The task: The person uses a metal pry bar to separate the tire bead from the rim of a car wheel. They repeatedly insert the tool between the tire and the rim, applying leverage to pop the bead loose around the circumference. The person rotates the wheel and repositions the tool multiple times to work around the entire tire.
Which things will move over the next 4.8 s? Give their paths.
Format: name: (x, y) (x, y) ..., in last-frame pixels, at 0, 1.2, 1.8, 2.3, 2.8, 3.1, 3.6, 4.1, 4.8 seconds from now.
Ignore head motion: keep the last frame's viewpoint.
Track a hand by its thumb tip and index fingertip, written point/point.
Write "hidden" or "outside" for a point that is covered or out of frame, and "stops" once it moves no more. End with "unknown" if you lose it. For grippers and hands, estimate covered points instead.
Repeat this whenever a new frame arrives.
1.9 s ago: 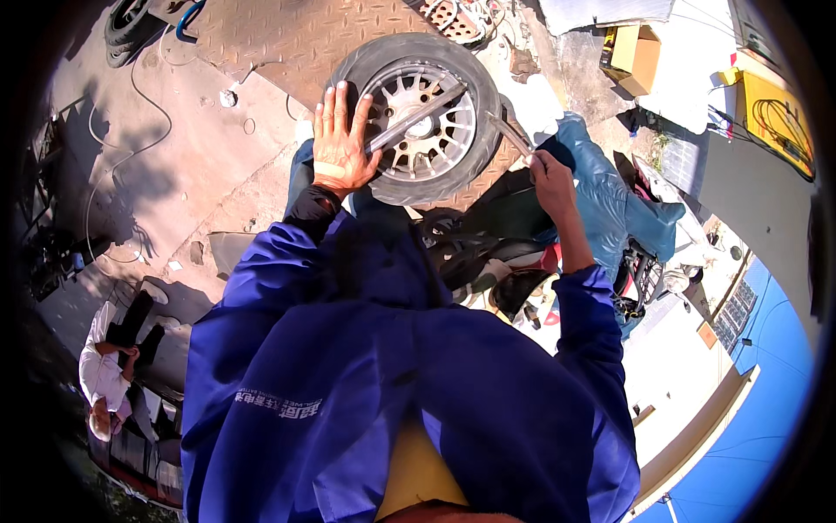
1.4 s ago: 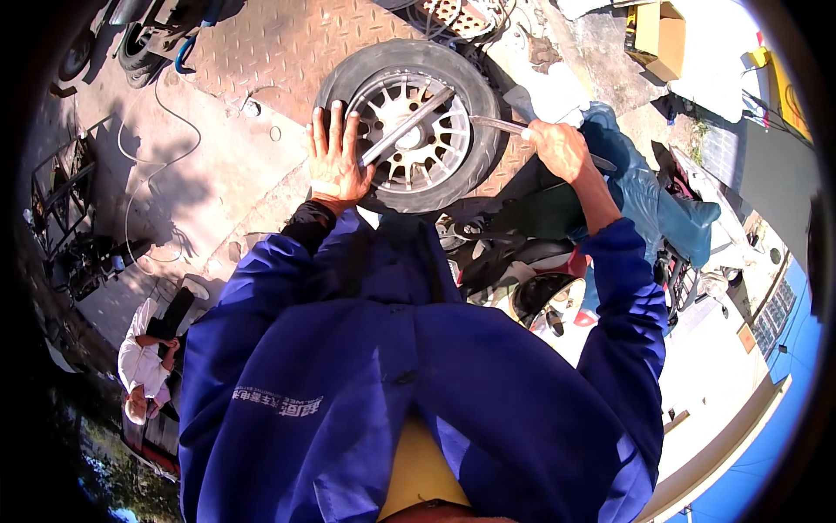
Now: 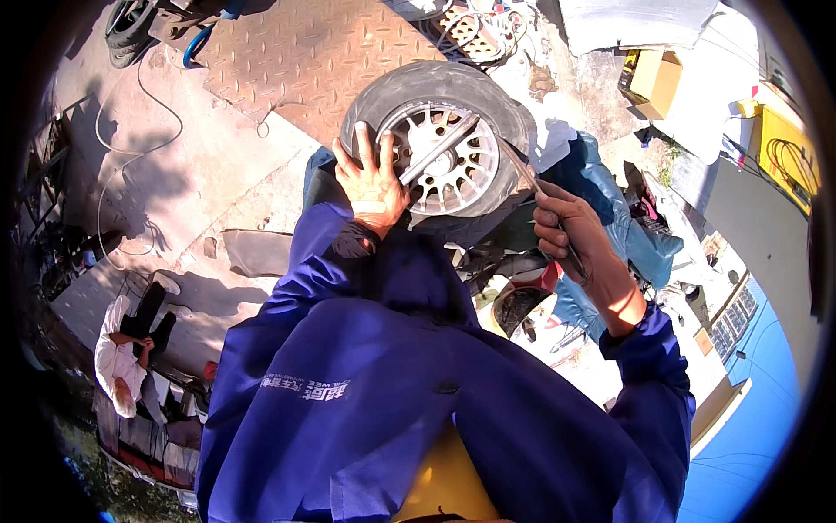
small wheel with black tire and silver rim: (438, 150) (432, 120) (432, 119) (417, 124) (423, 132) (425, 139) (425, 135) stops
silver metal pry bar: (439, 149) (429, 123) (484, 224) (522, 196) (539, 150) (535, 144) (551, 136) (546, 159) (432, 172)
brownish steel pry bar: (538, 196) (450, 145) (444, 164) stops
left hand: (405, 181)/(389, 131) (386, 152)/(385, 133) (379, 143)/(331, 117) (378, 179)/(343, 161) (381, 113)/(349, 68) (380, 120)/(349, 74) (385, 115)/(355, 74) stops
right hand: (541, 194)/(529, 184) (429, 161)/(467, 136) (485, 181)/(478, 184) (519, 185)/(516, 187) (529, 134)/(529, 138) (527, 137)/(529, 142) (531, 123)/(532, 124) (519, 136)/(522, 139) (410, 171)/(415, 162)

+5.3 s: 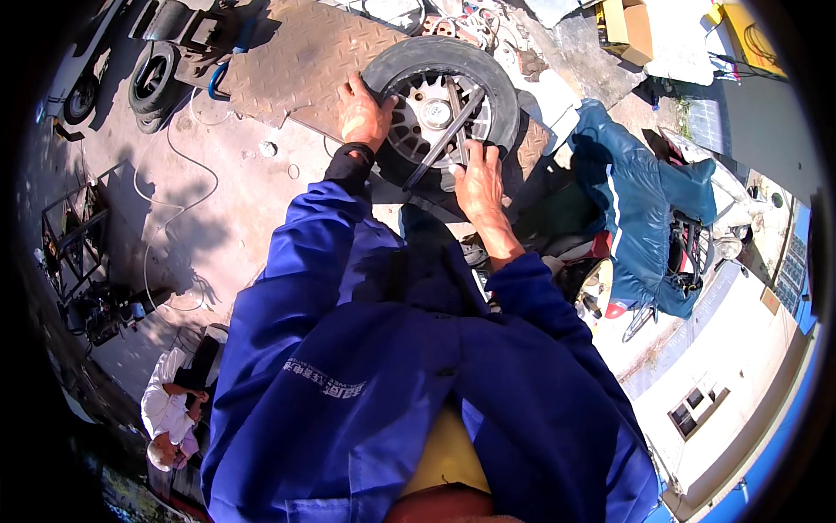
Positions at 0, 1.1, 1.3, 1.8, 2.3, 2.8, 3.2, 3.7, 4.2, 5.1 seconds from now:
silver metal pry bar: (445, 137) (445, 137) (445, 137) (445, 137) (441, 131) (412, 138) (288, 83) (283, 75) stops
brownish steel pry bar: (460, 131) (538, 166) (536, 163) (432, 139) (442, 173) (449, 166) (438, 162) (442, 155) (427, 150) (432, 165)
left hand: (395, 100)/(354, 73) (395, 89)/(376, 55) (394, 91)/(373, 57) (405, 95)/(384, 62) (444, 149)/(427, 128) (412, 166)/(396, 152) (297, 88)/(291, 87) (407, 173)/(383, 150) (387, 167)/(380, 158) (414, 191)/(394, 183)
right hand: (460, 168)/(469, 144) (554, 180)/(542, 168) (544, 174)/(537, 174) (437, 127)/(432, 133) (438, 164)/(438, 162) (442, 159)/(448, 161) (443, 148)/(451, 163) (440, 152)/(441, 163) (412, 155)/(410, 161) (446, 154)/(446, 158)

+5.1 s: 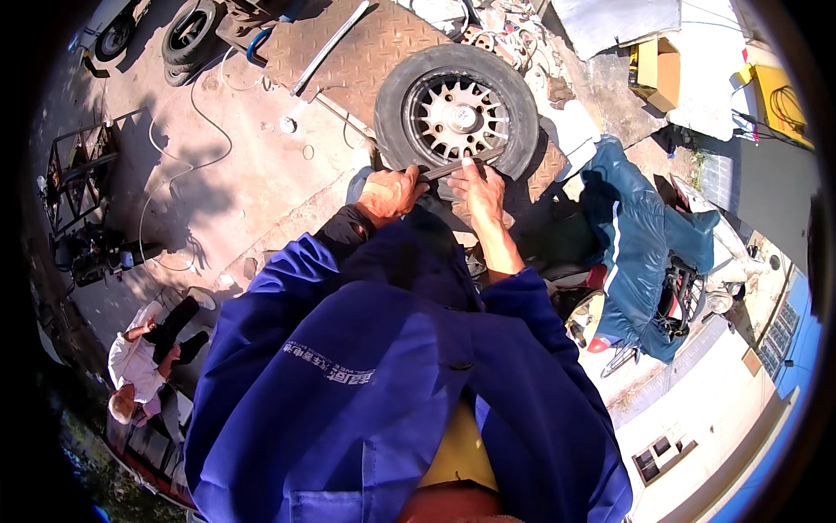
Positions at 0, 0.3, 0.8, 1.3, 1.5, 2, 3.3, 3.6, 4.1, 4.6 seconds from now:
small wheel with black tire and silver rim: (456, 118) (456, 118) (454, 120) (457, 119) (472, 116) (482, 113) (465, 121) (468, 123) (472, 123) (476, 118)
brownish steel pry bar: (451, 167) (460, 180) (502, 169) (536, 177) (570, 115) (569, 122) (571, 169) (565, 161) (568, 152) (556, 136)
left hand: (427, 190)/(409, 179) (437, 200)/(425, 203) (448, 164)/(434, 133) (420, 95)/(399, 54) (431, 139)/(382, 112) (448, 87)/(422, 57) (418, 105)/(395, 74) (424, 107)/(401, 72) (436, 98)/(414, 72) (433, 85)/(416, 70)
right hand: (465, 160)/(463, 165) (463, 167)/(470, 176) (484, 187)/(515, 165) (534, 161)/(534, 158) (558, 103)/(556, 98) (555, 118)/(560, 119) (566, 165)/(567, 161) (565, 160)/(563, 159) (566, 153)/(562, 153) (562, 142)/(568, 137)

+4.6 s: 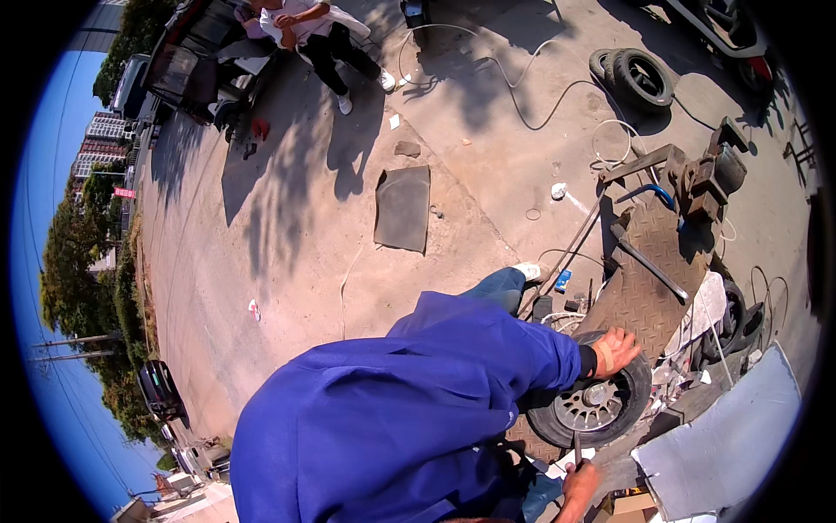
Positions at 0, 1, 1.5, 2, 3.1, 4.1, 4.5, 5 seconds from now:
small wheel with black tire and silver rim: (590, 396) (589, 397) (589, 395) (595, 398) (631, 399) (631, 378) (620, 374) (614, 389)
brownish steel pry bar: (579, 460) (625, 416) (635, 406) (645, 446) outside (537, 502) (519, 473) (496, 453)
left hand: (619, 360)/(632, 345) (534, 410)/(552, 409) (546, 411)/(554, 406) (560, 418)/(565, 413) (619, 416)/(661, 382) (634, 370)/(687, 356) (614, 360)/(664, 340) (599, 374)/(648, 359)
right hand: (575, 466)/(578, 469) (648, 400)/(664, 379) (658, 390)/(677, 384) (644, 434)/(661, 437) outside (550, 520)/(552, 508) (524, 488)/(528, 485) (479, 469)/(488, 466)

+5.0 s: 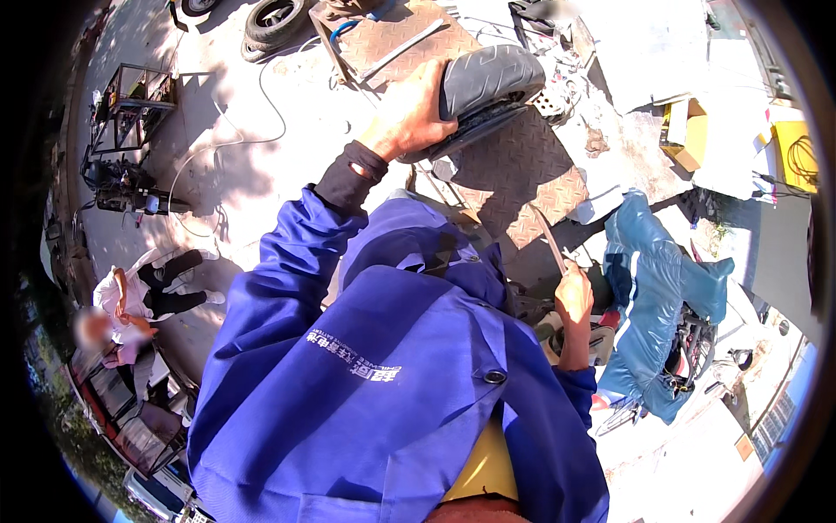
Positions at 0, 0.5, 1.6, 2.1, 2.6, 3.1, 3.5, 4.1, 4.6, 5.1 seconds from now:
small wheel with black tire and silver rim: (473, 102) (464, 101) (462, 114) (481, 120) (483, 119) (473, 105) (459, 96) (476, 107) (484, 111) (490, 117)
brownish steel pry bar: (555, 251) (536, 190) (550, 179) (562, 193) (555, 196) (542, 177) (538, 156) (570, 163) (556, 173) (567, 180)
left hand: (452, 117)/(445, 63) (445, 119)/(434, 58) (472, 140)/(462, 108) (491, 159)/(475, 117) (488, 163)/(476, 115) (477, 139)/(458, 98) (480, 106)/(459, 75) (506, 139)/(479, 92) (497, 149)/(479, 100) (501, 163)/(486, 106)
right hand: (568, 274)/(568, 263) (569, 241)/(564, 225) (568, 207)/(569, 190) (570, 212)/(574, 200) (560, 220)/(568, 208) (557, 205)/(565, 191) (551, 184)/(558, 166) (584, 183)/(588, 167) (575, 195)/(576, 179) (578, 196)/(579, 186)

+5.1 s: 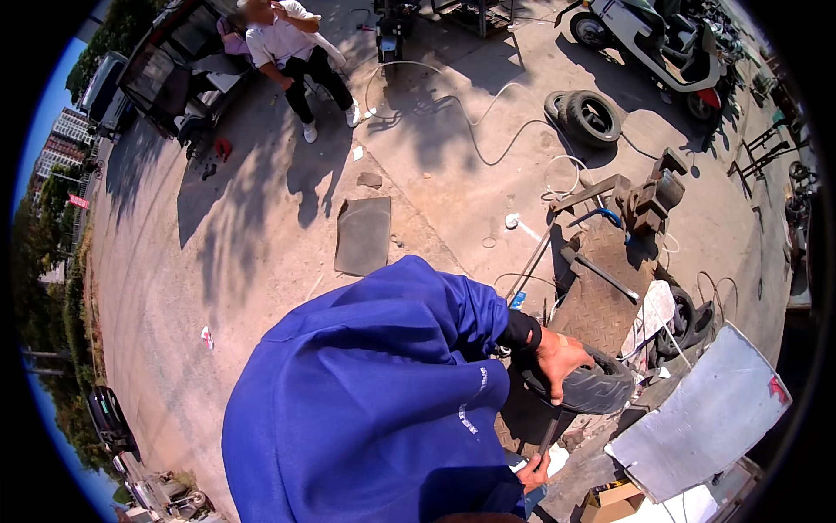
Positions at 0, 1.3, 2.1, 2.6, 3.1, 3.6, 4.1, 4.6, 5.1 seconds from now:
small wheel with black tire and silver rim: (581, 379) (594, 334) (596, 333) (598, 336) (601, 371) (588, 383) (592, 369) (526, 306) (461, 277)
brownish steel pry bar: (546, 442) (561, 394) (581, 395) (564, 392) (550, 428) (545, 464) (561, 451) (531, 367) (474, 304)
left hand: (552, 403)/(587, 370) (582, 340)/(606, 293) (581, 330)/(614, 291) (579, 344)/(609, 297) (565, 392)/(603, 342) (568, 424)/(600, 372) (585, 389)/(582, 365) (519, 307)/(522, 301) (449, 270)/(450, 274)
right hand: (538, 455)/(545, 451) (544, 424)/(557, 418) (563, 428)/(577, 422) (547, 423)/(560, 417) (542, 448)/(550, 442) (536, 480)/(545, 476) (551, 470)/(557, 461) (539, 394)/(529, 389) (485, 315)/(477, 313)

